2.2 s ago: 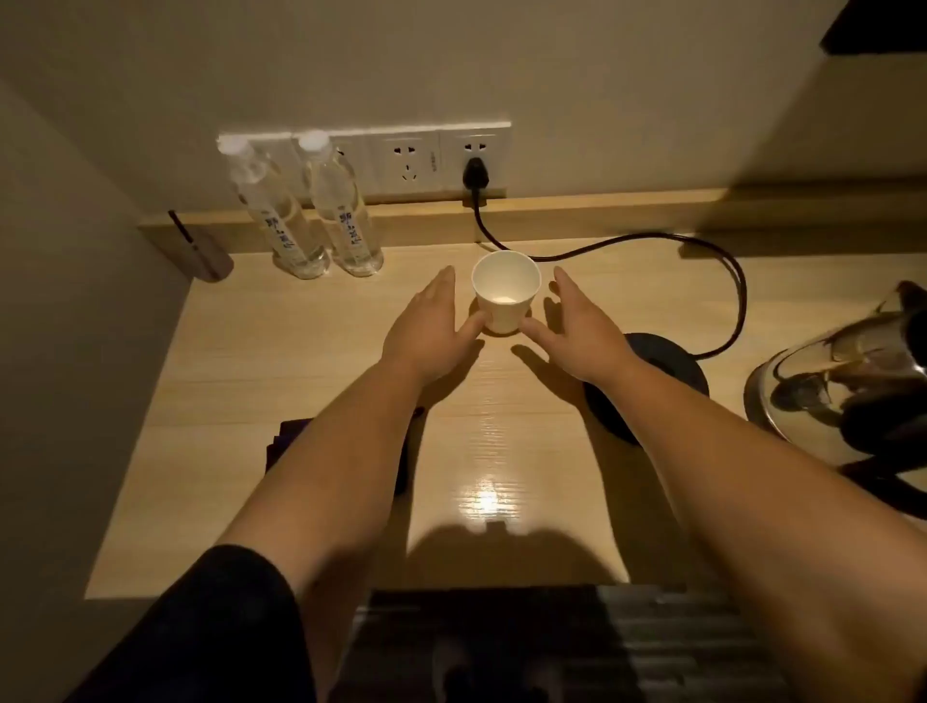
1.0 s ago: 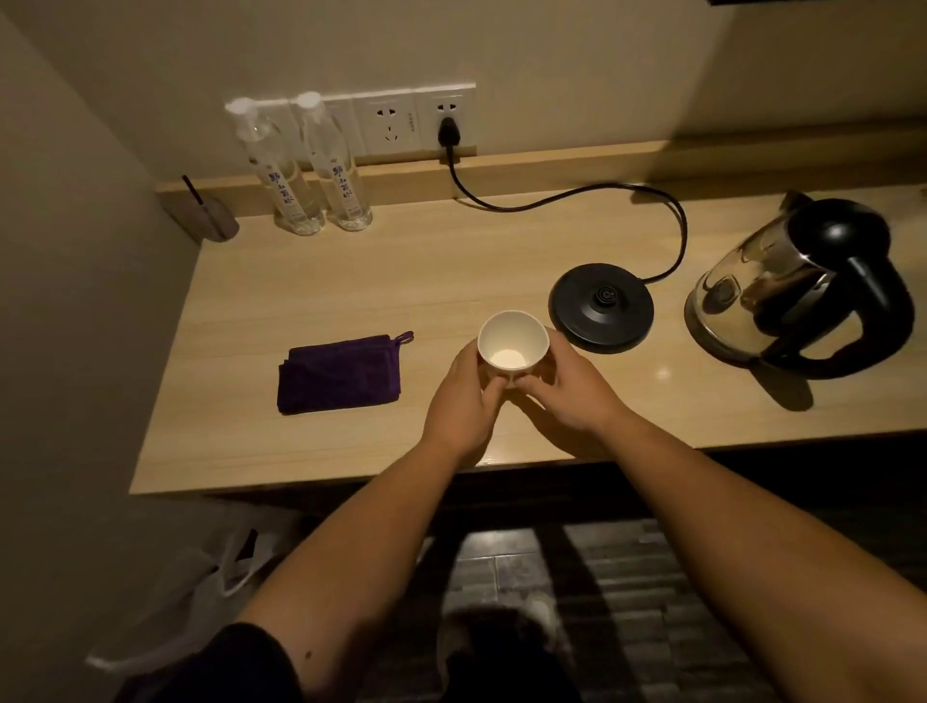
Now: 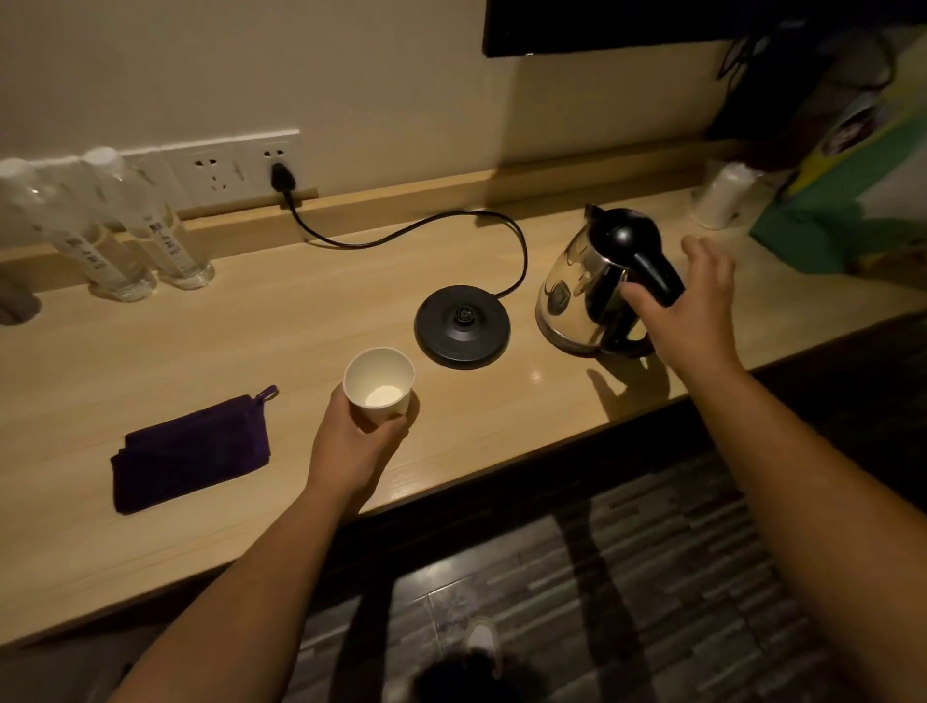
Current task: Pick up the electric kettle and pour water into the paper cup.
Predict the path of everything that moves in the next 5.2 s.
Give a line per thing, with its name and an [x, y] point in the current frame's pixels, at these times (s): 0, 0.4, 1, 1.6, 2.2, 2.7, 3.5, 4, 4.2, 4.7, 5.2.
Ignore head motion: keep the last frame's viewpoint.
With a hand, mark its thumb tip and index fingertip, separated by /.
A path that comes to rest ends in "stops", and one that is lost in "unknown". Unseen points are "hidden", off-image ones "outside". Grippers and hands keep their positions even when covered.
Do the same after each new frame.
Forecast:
white paper cup: [380, 384] [395, 374] stops
steel electric kettle with black handle: [604, 283] [621, 279] [566, 287] [525, 350] [518, 344] [522, 333] [526, 326] [530, 323] [531, 323] [535, 321] [527, 331]
left hand: [409, 420]/[366, 376] [423, 408]/[381, 368] stops
right hand: [629, 284]/[681, 239] [648, 281]/[677, 272] [617, 286]/[642, 256] [530, 343]/[512, 299] [486, 332]/[475, 293] [469, 319]/[456, 278] [457, 313]/[447, 272] [455, 310]/[443, 269] [454, 310]/[444, 269] [452, 308]/[443, 269] [508, 313]/[493, 271]

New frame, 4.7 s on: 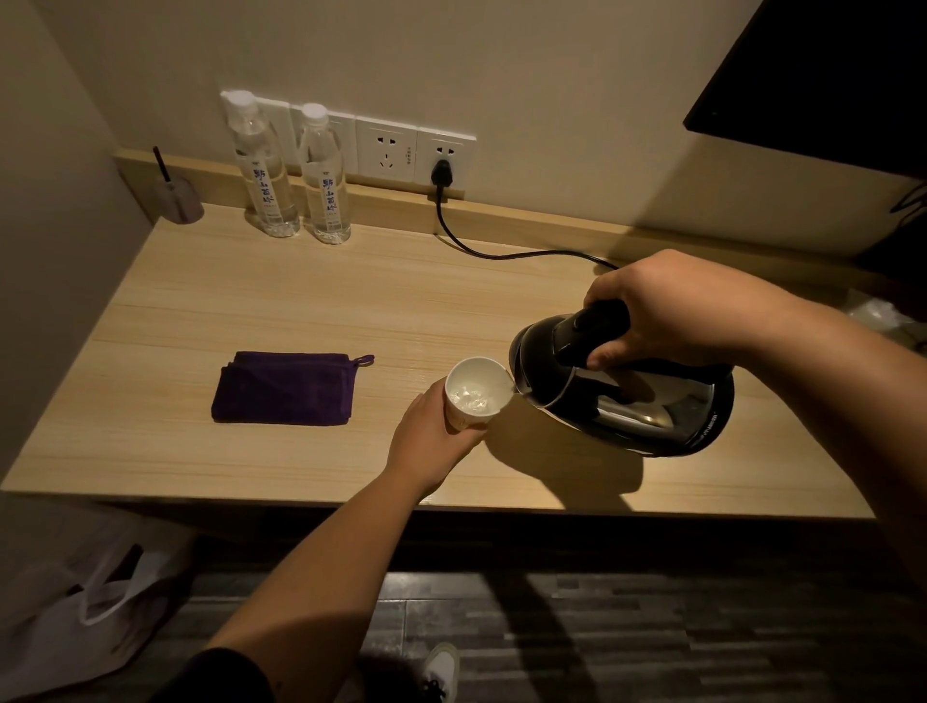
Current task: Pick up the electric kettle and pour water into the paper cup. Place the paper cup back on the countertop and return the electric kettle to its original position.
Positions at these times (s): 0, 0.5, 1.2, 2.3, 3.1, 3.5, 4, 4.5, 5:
white paper cup: [477, 393] [477, 392] [479, 392] [482, 386] [448, 248] stops
steel electric kettle with black handle: [618, 386] [606, 391] [712, 401] [699, 406] stops
left hand: [492, 427]/[462, 377] [494, 427]/[464, 378] [500, 424]/[467, 381] [489, 416]/[472, 366] [440, 272]/[431, 237] [440, 277]/[422, 237] [448, 383]/[434, 350] [453, 387]/[437, 353] [459, 387]/[443, 354]
right hand: [581, 354]/[579, 314] [631, 378]/[631, 333] [775, 416]/[805, 399] [478, 418]/[489, 361] [446, 274]/[457, 234] [459, 281]/[471, 233] [577, 345]/[572, 313] [767, 422]/[823, 385] [779, 425]/[796, 419]

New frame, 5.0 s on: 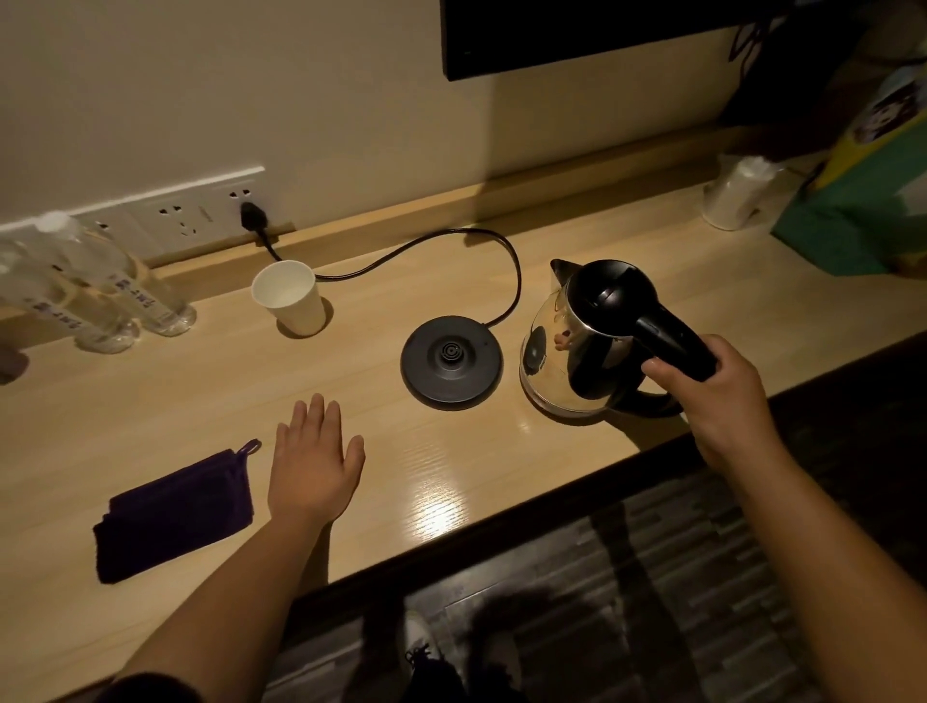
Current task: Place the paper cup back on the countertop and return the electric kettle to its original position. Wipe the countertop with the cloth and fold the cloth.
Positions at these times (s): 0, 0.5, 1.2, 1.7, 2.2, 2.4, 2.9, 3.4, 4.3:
steel electric kettle with black handle: [598, 342] [492, 313] [466, 322] [468, 322] [492, 320] stops
purple cloth: [175, 513] [175, 513] [175, 513] [175, 513] [175, 513] [175, 513] [175, 513] [186, 501] [190, 542]
left hand: [354, 433]/[329, 403] [354, 434]/[330, 403] [349, 433]/[326, 401] [350, 434]/[327, 401] [344, 436]/[322, 404] [300, 483]/[271, 445] [121, 582]/[61, 550] outside outside
right hand: [645, 361]/[662, 345] [532, 326]/[549, 305] [487, 331]/[505, 311] [488, 339]/[504, 310] [412, 386]/[406, 345] [340, 462]/[333, 408] [183, 571]/[171, 504] [114, 581]/[114, 514] [126, 567]/[106, 553]

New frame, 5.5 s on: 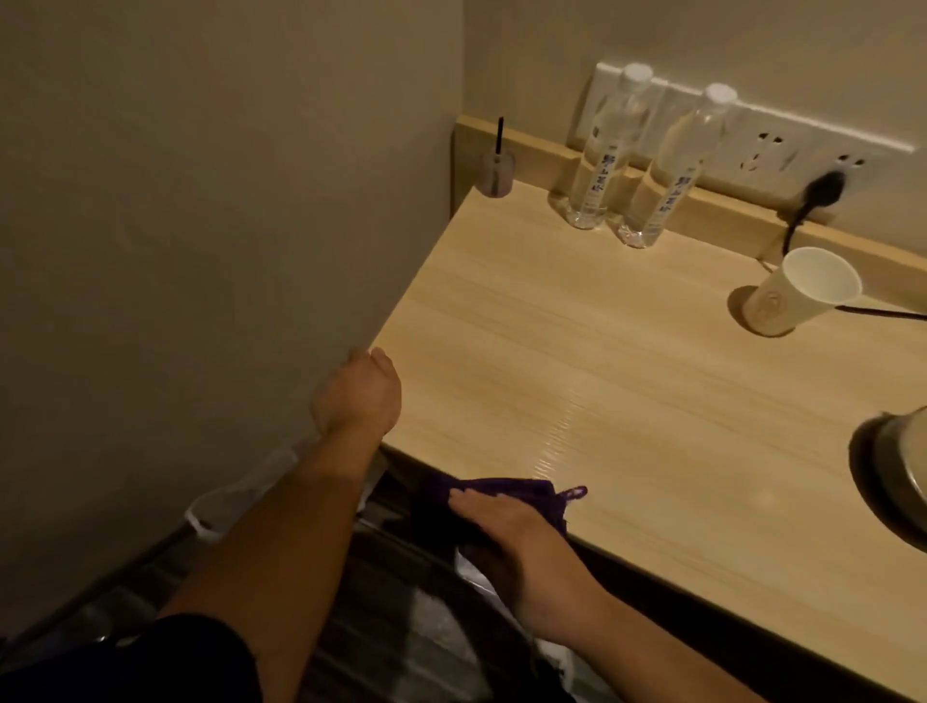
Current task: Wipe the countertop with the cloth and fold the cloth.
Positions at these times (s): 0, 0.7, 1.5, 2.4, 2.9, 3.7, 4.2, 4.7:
purple cloth: [500, 507] [534, 243] [618, 530] [630, 315] [675, 568] [701, 323] [761, 548] outside
left hand: [373, 346]/[359, 362] [384, 349]/[363, 370] [381, 348]/[355, 358] [381, 344]/[353, 356] [381, 346]/[350, 352] [386, 349]/[363, 366] [379, 346]/[349, 359] [438, 414]/[399, 378]
right hand: [453, 553]/[440, 496] [512, 260]/[514, 226] [594, 558]/[575, 510] [608, 336]/[605, 297] [642, 618]/[629, 554] [684, 350]/[675, 312] [738, 589]/[719, 536] outside/[730, 661]

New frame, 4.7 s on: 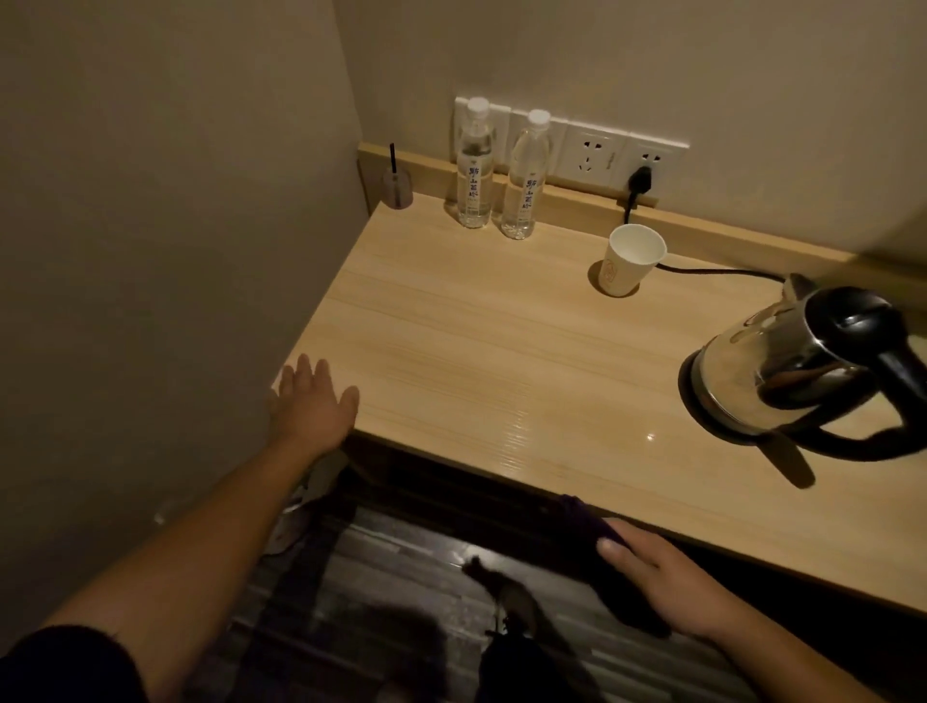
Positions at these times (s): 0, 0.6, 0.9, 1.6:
purple cloth: [601, 551] [581, 453] [514, 429] [449, 354]
left hand: [352, 384]/[319, 361] [531, 417]/[530, 405] [459, 399]/[461, 393] [384, 390]/[408, 354]
right hand: [592, 542]/[567, 524] [567, 440]/[546, 406] [553, 424]/[543, 415] [449, 407]/[472, 378]

